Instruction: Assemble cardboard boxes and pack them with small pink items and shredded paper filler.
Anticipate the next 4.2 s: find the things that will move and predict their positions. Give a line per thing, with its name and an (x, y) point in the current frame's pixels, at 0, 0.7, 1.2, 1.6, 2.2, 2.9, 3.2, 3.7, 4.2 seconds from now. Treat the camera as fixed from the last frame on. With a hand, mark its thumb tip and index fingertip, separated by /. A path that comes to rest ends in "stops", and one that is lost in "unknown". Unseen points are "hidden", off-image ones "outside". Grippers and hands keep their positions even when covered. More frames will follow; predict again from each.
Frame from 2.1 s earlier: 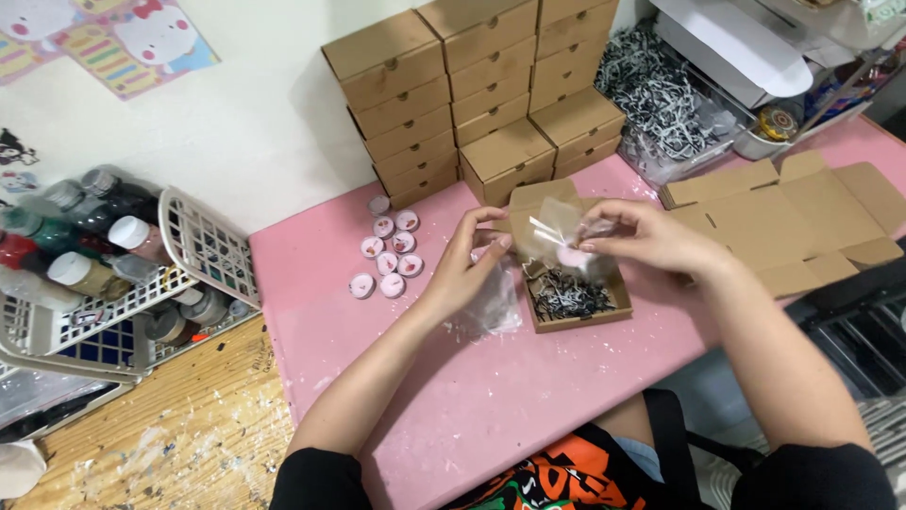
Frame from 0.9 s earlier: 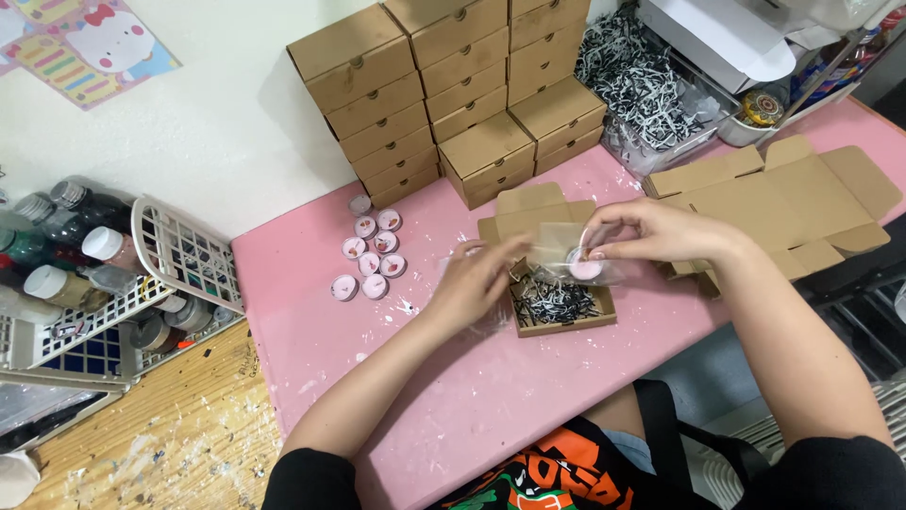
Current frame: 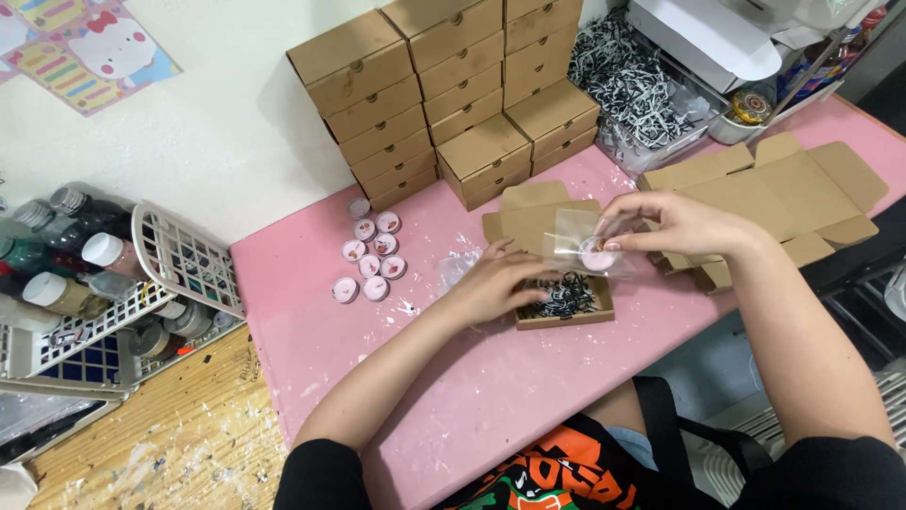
brown cardboard box: (561, 289) (559, 288) (557, 274) (533, 238) (508, 215) (506, 224) (509, 226) (498, 218) (489, 220)
pink tealight in clear bag: (593, 254) (557, 289) (558, 287) (534, 261) (512, 236) (507, 245) (507, 244) (494, 229) (487, 227)
black and white shredded paper clump: (568, 296) (568, 296) (531, 286) (501, 256) (478, 216) (475, 219) (477, 216) (465, 206) (455, 210)
left hand: (549, 303)/(564, 269) (543, 344)/(514, 249) (550, 327)/(530, 255) (523, 300)/(485, 221) (503, 277)/(461, 207) (497, 282)/(458, 211) (498, 279)/(447, 214) (485, 256)/(447, 201) (478, 251)/(439, 207)
right hand: (615, 247)/(597, 232) (564, 291)/(546, 253) (601, 254)/(589, 252) (562, 230)/(562, 204) (532, 227)/(541, 171) (548, 204)/(547, 186) (546, 199)/(552, 189) (535, 226)/(559, 172) (510, 255)/(527, 189)

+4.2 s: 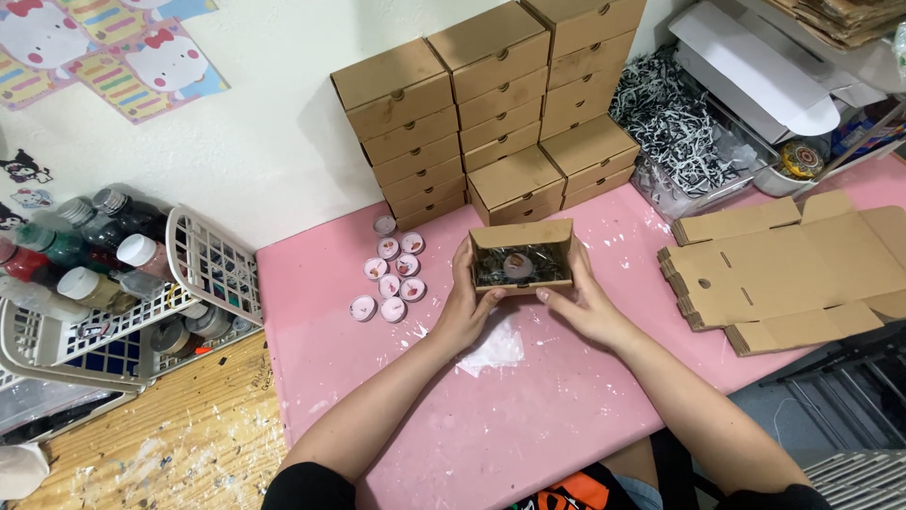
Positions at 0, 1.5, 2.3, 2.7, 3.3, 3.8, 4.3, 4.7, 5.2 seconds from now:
brown cardboard box: (521, 259) (527, 246) (583, 138) (583, 135) (613, 119) stops
brown cardboard box: (787, 269) (787, 269) (787, 269) (787, 269) (787, 269) (836, 269) (692, 189) (622, 191) (571, 187)
left hand: (505, 288)/(469, 238) (509, 286)/(502, 250) (522, 224)/(507, 184) (525, 219)/(504, 180) (590, 260)/(591, 223) (681, 287)/(692, 263) (646, 252)/(626, 172) (554, 290)/(539, 201) (513, 235)/(466, 173)
right hand: (539, 296)/(564, 230) (576, 246)/(570, 233) (592, 131)/(621, 105) (558, 167)/(597, 114) (667, 222)/(704, 219) (700, 250)/(706, 248) (717, 287)/(703, 270) (591, 311)/(571, 296) (663, 254)/(674, 194)

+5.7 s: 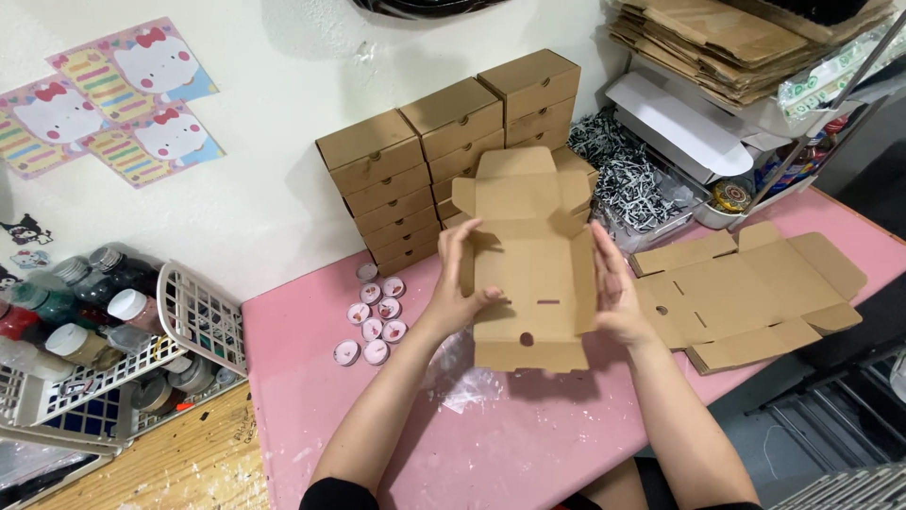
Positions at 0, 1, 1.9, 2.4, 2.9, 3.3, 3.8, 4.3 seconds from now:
brown cardboard box: (528, 265) (529, 246) (553, 273) (559, 302) (542, 299) (543, 298) (554, 306) (548, 321)
left hand: (502, 295)/(475, 221) (510, 279)/(472, 238) (512, 302)/(491, 255) (521, 292)/(520, 283) (500, 284)/(488, 263) (500, 289)/(470, 259) (540, 320)/(546, 297) (604, 238)/(604, 216)
right hand: (598, 337)/(596, 225) (562, 279)/(584, 233) (586, 264)/(586, 241) (581, 276)/(576, 270) (562, 267)/(576, 253) (555, 273)/(581, 247) (645, 199)/(657, 182) (668, 174)/(668, 165)

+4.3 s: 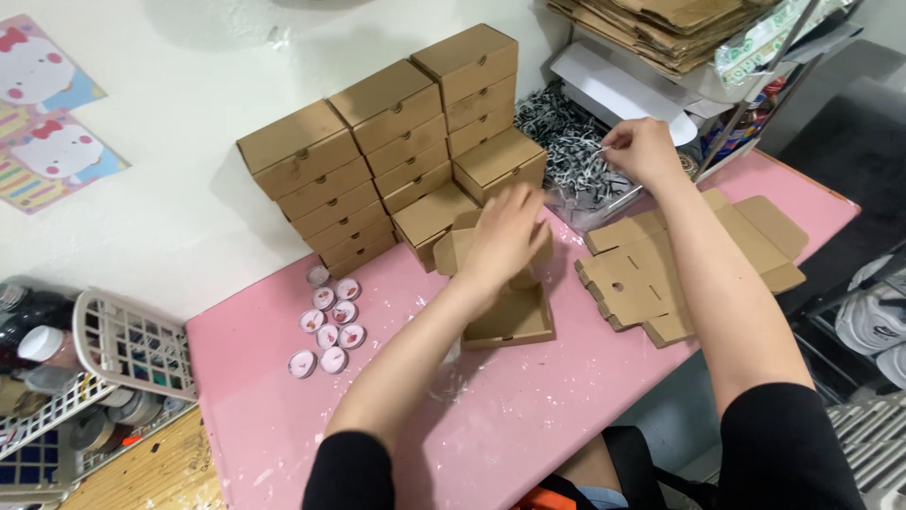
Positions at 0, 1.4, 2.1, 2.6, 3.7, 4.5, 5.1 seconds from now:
brown cardboard box: (510, 305) (510, 305) (510, 305) (510, 305) (510, 305) (510, 338) (482, 300)
black and white shredded paper clump: hidden (531, 85) (499, 300) (490, 323) (500, 339) (502, 349) (482, 304)
left hand: (546, 226)/(544, 204) (522, 84)/(527, 65) (478, 309)/(492, 286) (473, 339)/(473, 320) (448, 325)/(451, 320) (475, 334)/(478, 318) (476, 344)/(479, 311)
right hand: (606, 154)/(606, 144) (604, 171)/(605, 162) (524, 307)/(513, 296) (515, 313)/(510, 306) (518, 331)/(515, 293) (527, 278)/(527, 276) (535, 263)/(538, 262)

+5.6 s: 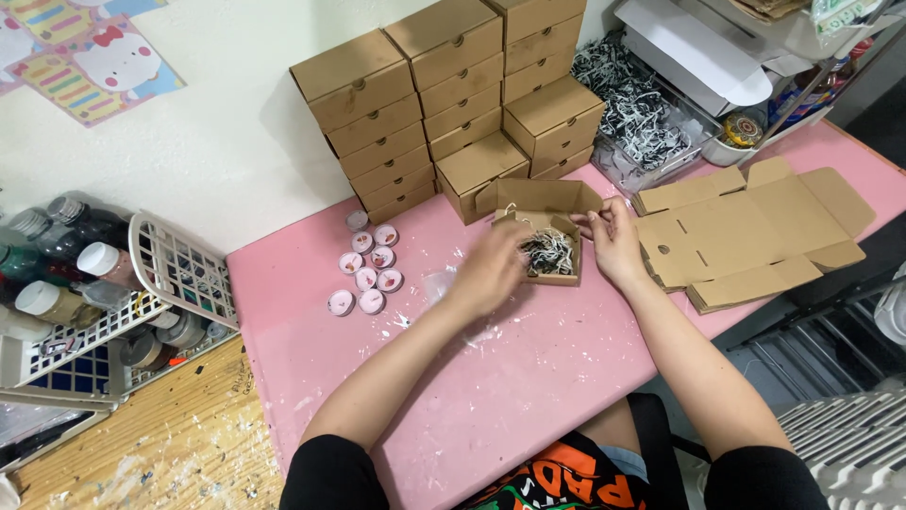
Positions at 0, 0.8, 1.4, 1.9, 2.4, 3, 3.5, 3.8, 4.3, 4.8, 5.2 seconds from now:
brown cardboard box: (542, 246) (543, 253) (543, 249) (548, 266) (549, 264) (539, 250) stops
black and white shredded paper clump: (545, 252) (540, 261) (548, 262) (531, 273) stops
small clear plastic bag: hidden hidden hidden hidden (464, 327) (447, 282) (444, 282) (442, 284) (439, 257) (439, 278) (437, 275)
left hand: (522, 259)/(529, 230) (510, 246)/(527, 232) (530, 287)/(532, 265) (498, 270)/(505, 254) (503, 253)/(500, 230) (464, 311)/(466, 292) (456, 299)/(460, 287) (435, 279)/(449, 270) (411, 261)/(409, 250) (438, 278)/(436, 267) (435, 272)/(430, 260)
right hand: (592, 215)/(596, 213) (588, 218)/(593, 216) (589, 221)/(589, 208) (583, 228)/(595, 199) (589, 223)/(597, 201) (539, 248)/(536, 234) (467, 254)/(457, 249) (463, 262)/(451, 250) (477, 250)/(471, 242) (461, 268)/(448, 232) (461, 270)/(460, 250)

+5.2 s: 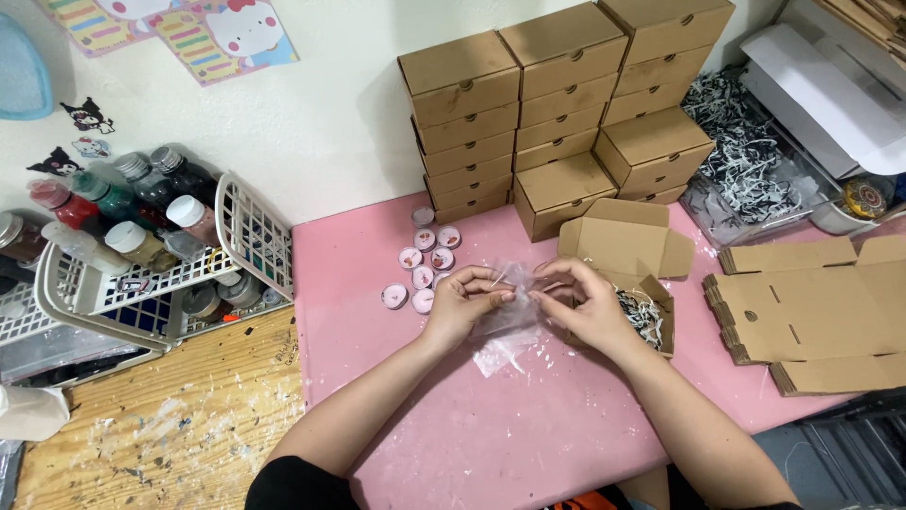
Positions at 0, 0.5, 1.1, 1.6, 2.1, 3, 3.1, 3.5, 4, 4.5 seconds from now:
small clear plastic bag: (510, 299) (509, 310) (461, 228) (455, 212) (496, 326) (543, 348) (550, 345) (605, 295) (616, 323) (618, 319)
pink tealight candle: (446, 286) (446, 286) (446, 286) (450, 285) (512, 272) (547, 331) (556, 327) (598, 296) (616, 328) (620, 319)
left hand: (503, 293)/(500, 279) (512, 310)/(510, 297) (437, 242)/(441, 243) (435, 235)/(433, 227) (493, 312)/(495, 302) (556, 325)/(557, 311) (566, 321)/(568, 309) (597, 278)/(597, 269) (572, 299)/(565, 270) (584, 332)/(581, 280)
right hand: (537, 301)/(539, 279) (531, 320)/(527, 310) (512, 319)/(505, 296) (454, 304)/(460, 275) (524, 296)/(502, 257) (600, 316)/(573, 280) (607, 302)/(592, 265) (627, 310)/(619, 284) stops

